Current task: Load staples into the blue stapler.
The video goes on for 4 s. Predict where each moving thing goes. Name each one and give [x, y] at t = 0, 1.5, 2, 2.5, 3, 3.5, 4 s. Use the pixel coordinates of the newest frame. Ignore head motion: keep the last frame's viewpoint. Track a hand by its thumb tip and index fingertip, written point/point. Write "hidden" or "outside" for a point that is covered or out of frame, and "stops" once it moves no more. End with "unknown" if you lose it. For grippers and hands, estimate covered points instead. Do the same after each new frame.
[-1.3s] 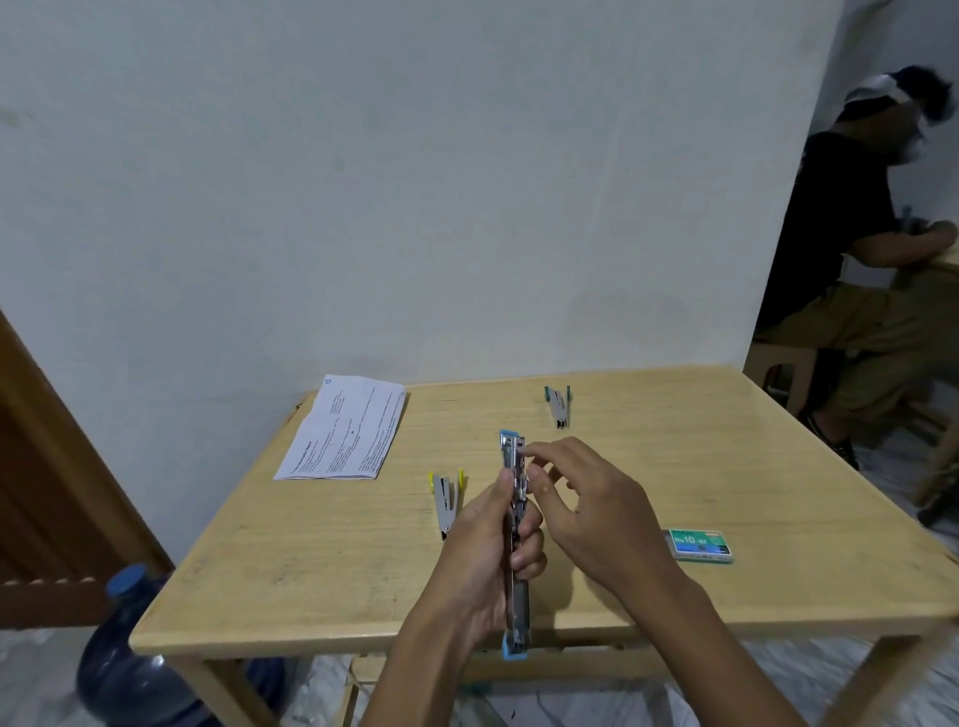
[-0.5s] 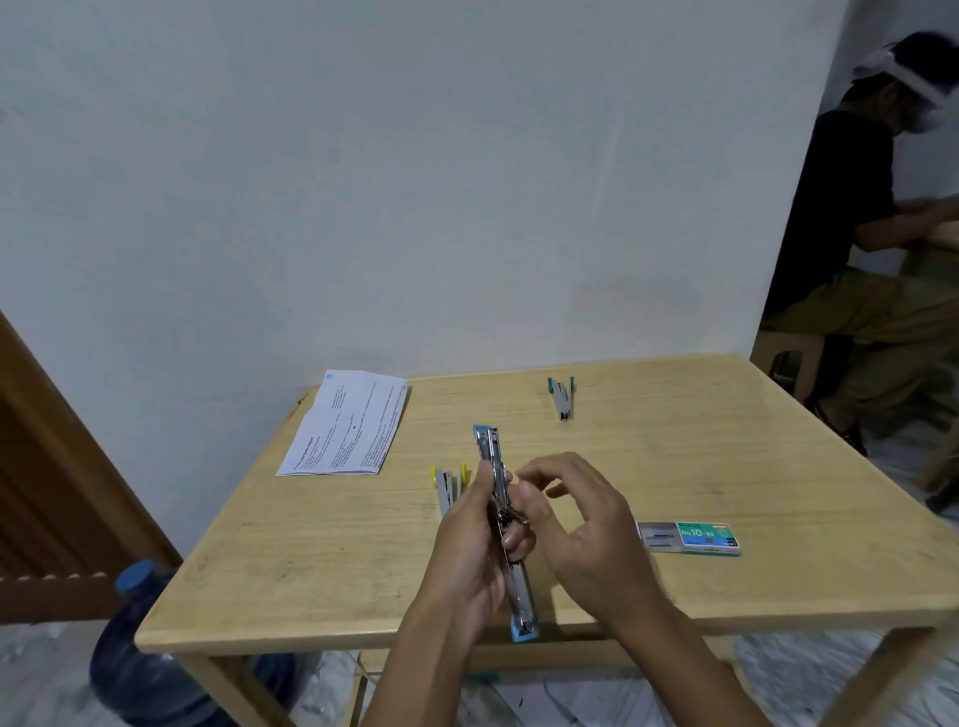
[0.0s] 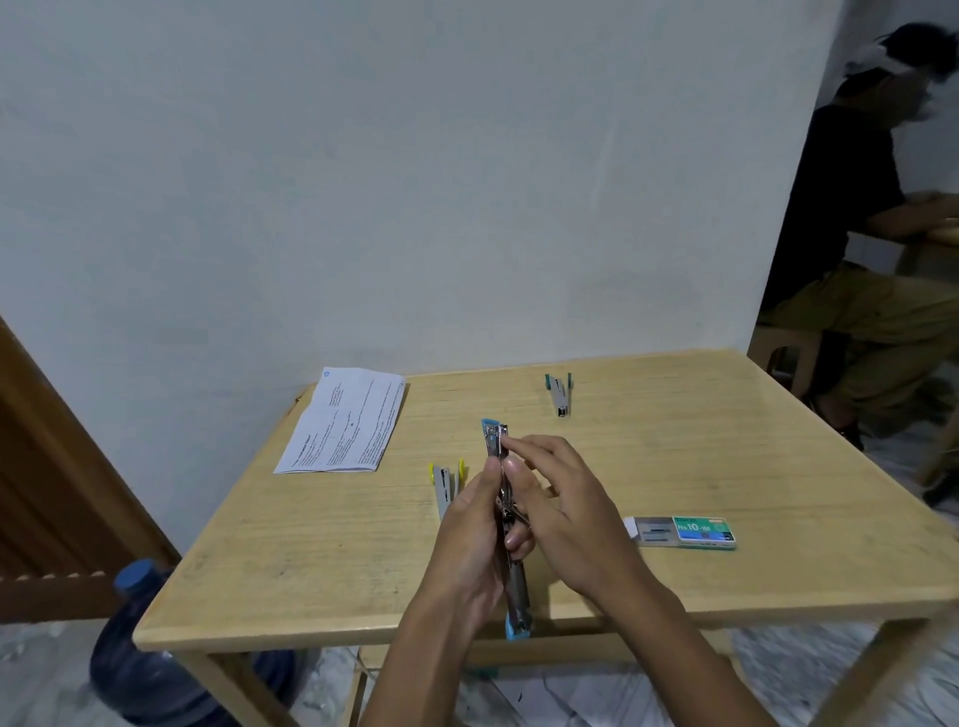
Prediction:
blue stapler: [506, 528] [506, 520] [509, 519] [512, 482] [520, 526] [552, 473] [506, 512]
left hand: [501, 456]/[535, 466] [509, 454]/[529, 476] [514, 456]/[535, 479] [512, 460]/[528, 483] [518, 456]/[540, 487] [551, 473]/[547, 494] [519, 451]/[530, 482]
right hand: [510, 458]/[494, 434] [560, 430]/[515, 430] [574, 425]/[520, 432] [574, 420]/[521, 444] [565, 429]/[527, 425] [560, 475]/[517, 475] [567, 488]/[562, 461]

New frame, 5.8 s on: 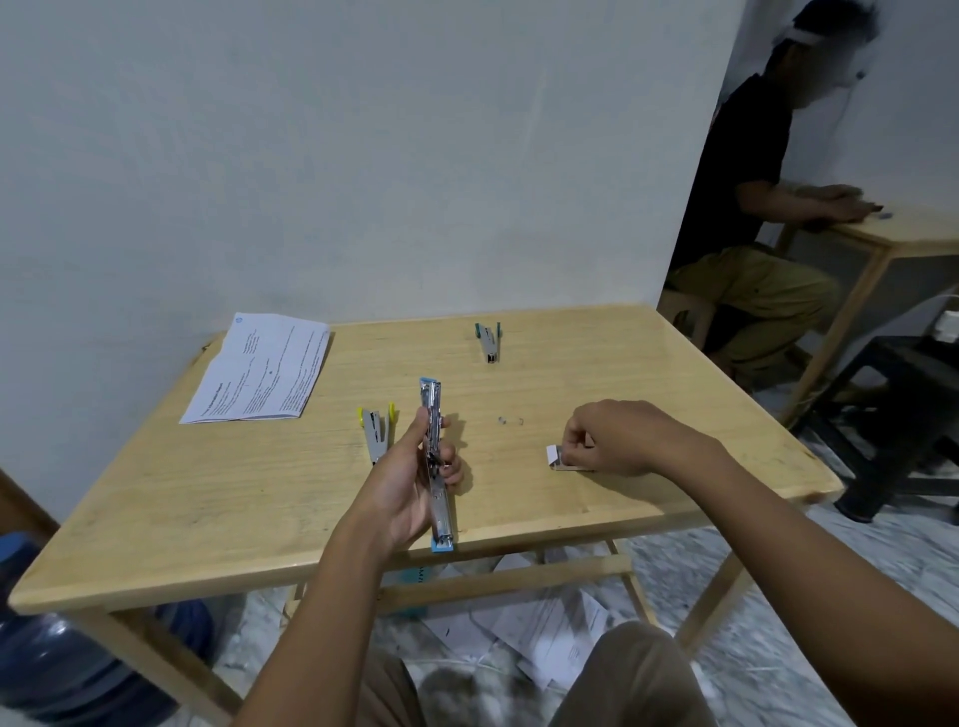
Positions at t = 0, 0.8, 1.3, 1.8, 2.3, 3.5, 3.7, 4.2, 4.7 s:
small strip of staples: hidden [475, 407] [431, 396] [431, 411] [433, 428] [427, 413] [425, 413] hidden hidden
left hand: [430, 407]/[456, 424] [429, 410]/[455, 424] [431, 408]/[451, 435] [428, 406]/[447, 441] [437, 410]/[457, 424] [429, 408]/[447, 437] stops
right hand: [563, 450]/[571, 458] [479, 409]/[472, 396] [435, 401]/[428, 394] [437, 419]/[434, 408] [439, 436]/[432, 425] [428, 418]/[424, 406] [428, 420]/[424, 408] [428, 413]/[433, 406] [441, 417]/[430, 418]

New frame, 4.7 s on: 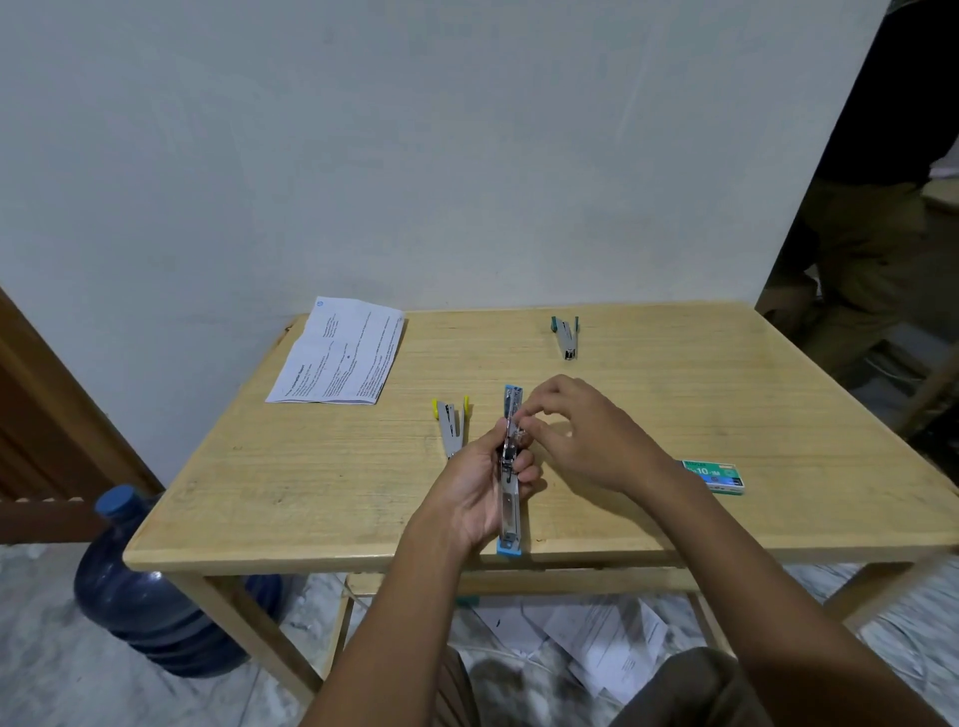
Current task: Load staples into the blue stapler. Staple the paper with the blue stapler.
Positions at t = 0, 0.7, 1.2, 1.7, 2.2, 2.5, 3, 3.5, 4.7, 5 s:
blue stapler: [509, 469] [511, 469] [512, 471] [512, 471] [515, 470] [514, 471] [509, 468] [536, 425] [570, 379] [533, 371]
left hand: [510, 419]/[533, 436] [509, 419]/[533, 436] [513, 420]/[537, 435] [512, 420]/[539, 434] [510, 418]/[528, 437] [510, 418]/[525, 443] [499, 420]/[520, 423] [525, 422]/[555, 425] [517, 404]/[546, 423] [365, 341]/[366, 352]
right hand: [522, 417]/[510, 416] [534, 425]/[524, 406] [538, 414]/[520, 398] [527, 434]/[524, 426] [518, 421]/[514, 417] [525, 423]/[518, 415] [516, 576]/[507, 495] [556, 410]/[544, 396] [569, 322]/[547, 348] [517, 312]/[504, 344]

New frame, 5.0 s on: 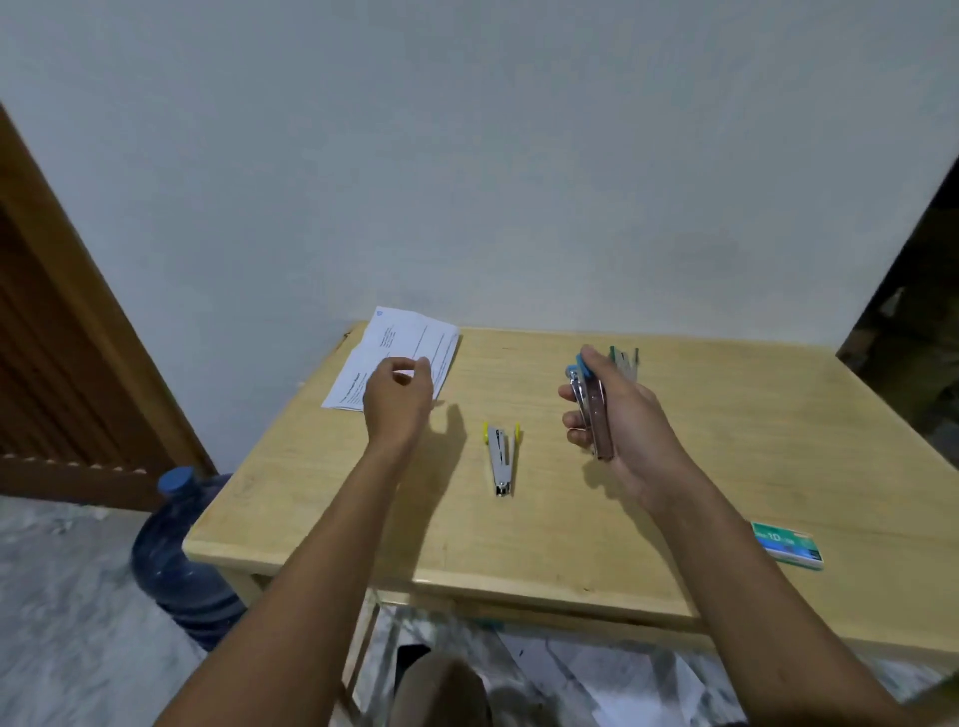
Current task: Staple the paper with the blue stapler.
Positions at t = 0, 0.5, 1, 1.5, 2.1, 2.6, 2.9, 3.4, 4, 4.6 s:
blue stapler: [592, 408] [571, 386] [580, 407] [597, 372] [640, 395] [656, 398] [649, 407] [656, 411] [567, 473] [533, 495]
printed white paper: [399, 348] [403, 355] [418, 309] [469, 361] [518, 432] [531, 420] [507, 399] [500, 367] [489, 354] [486, 346]
left hand: [421, 358]/[420, 369] [448, 376]/[409, 371] [387, 351]/[393, 357] [402, 382]/[425, 349] [460, 404]/[473, 387] [433, 346]/[457, 350] [449, 382]/[458, 366] [445, 398]/[461, 403] [487, 429]/[489, 441] [489, 420]/[488, 438]
right hand: [580, 346]/[563, 377] [567, 330]/[548, 363] [567, 345]/[550, 378] [540, 342]/[534, 351] [587, 374]/[582, 365] [597, 369]/[610, 382] [584, 382]/[589, 385] [610, 375]/[608, 396] [535, 414]/[536, 457] [521, 433]/[501, 457]

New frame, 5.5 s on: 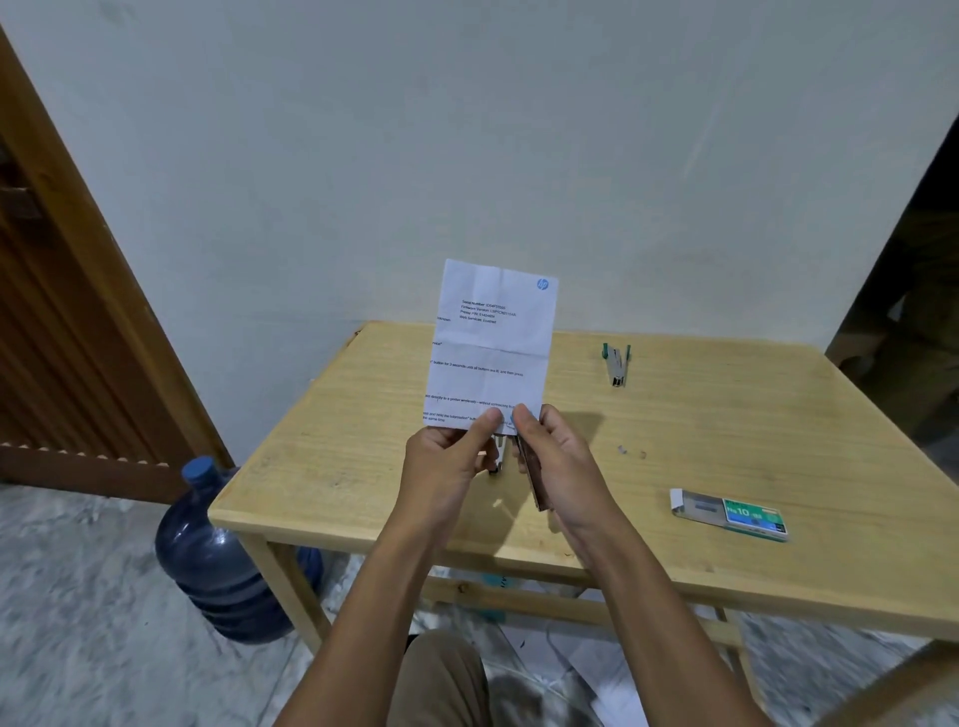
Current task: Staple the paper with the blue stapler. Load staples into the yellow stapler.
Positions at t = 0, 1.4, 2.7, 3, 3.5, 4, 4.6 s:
blue stapler: [532, 468] [613, 418] [563, 357] stops
yellow stapler: [498, 453] [498, 453] [498, 453] [497, 439] [511, 443] [551, 444] [593, 446]
printed white paper: [491, 348] [416, 357] stops
left hand: [496, 413]/[504, 413] [434, 381]/[421, 378] [508, 417]/[506, 416] [487, 400]/[495, 406] [494, 405]/[486, 424] [548, 418]/[542, 431] [572, 434]/[567, 432]
right hand: [516, 408]/[500, 416] [589, 405]/[587, 404] [556, 373]/[564, 376] [540, 365]/[550, 384] [513, 416]/[526, 432] [563, 411]/[558, 420] [633, 400]/[622, 409]

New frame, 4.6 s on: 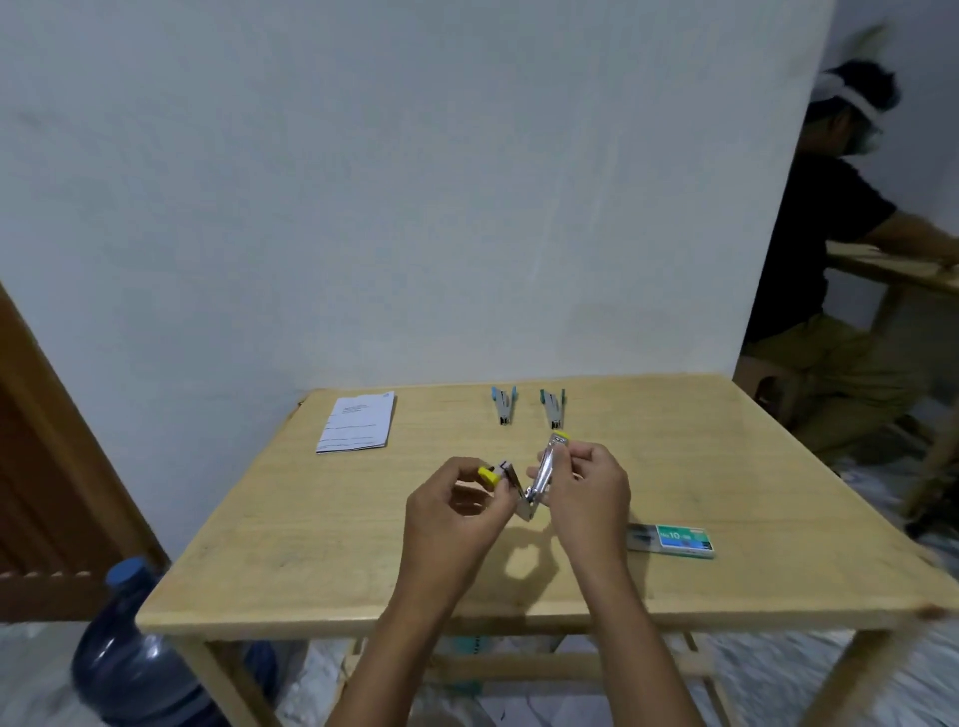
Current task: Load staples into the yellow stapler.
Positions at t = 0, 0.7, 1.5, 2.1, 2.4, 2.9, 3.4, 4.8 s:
yellow stapler: [526, 492] [498, 478] [486, 466] [495, 488] [473, 525] [462, 528] stops
left hand: [507, 483]/[501, 481] [476, 450]/[475, 437] [450, 437]/[454, 435] [483, 503]/[495, 507] [476, 461]/[497, 489] [469, 458]/[487, 489] [457, 459]/[480, 506] [474, 463]/[503, 465]
right hand: [561, 443]/[553, 452] [490, 439]/[480, 427] [514, 413]/[505, 410] [535, 425]/[535, 415] [495, 436]/[500, 418] [483, 443]/[478, 433] [481, 453]/[479, 450] [473, 464]/[467, 427]

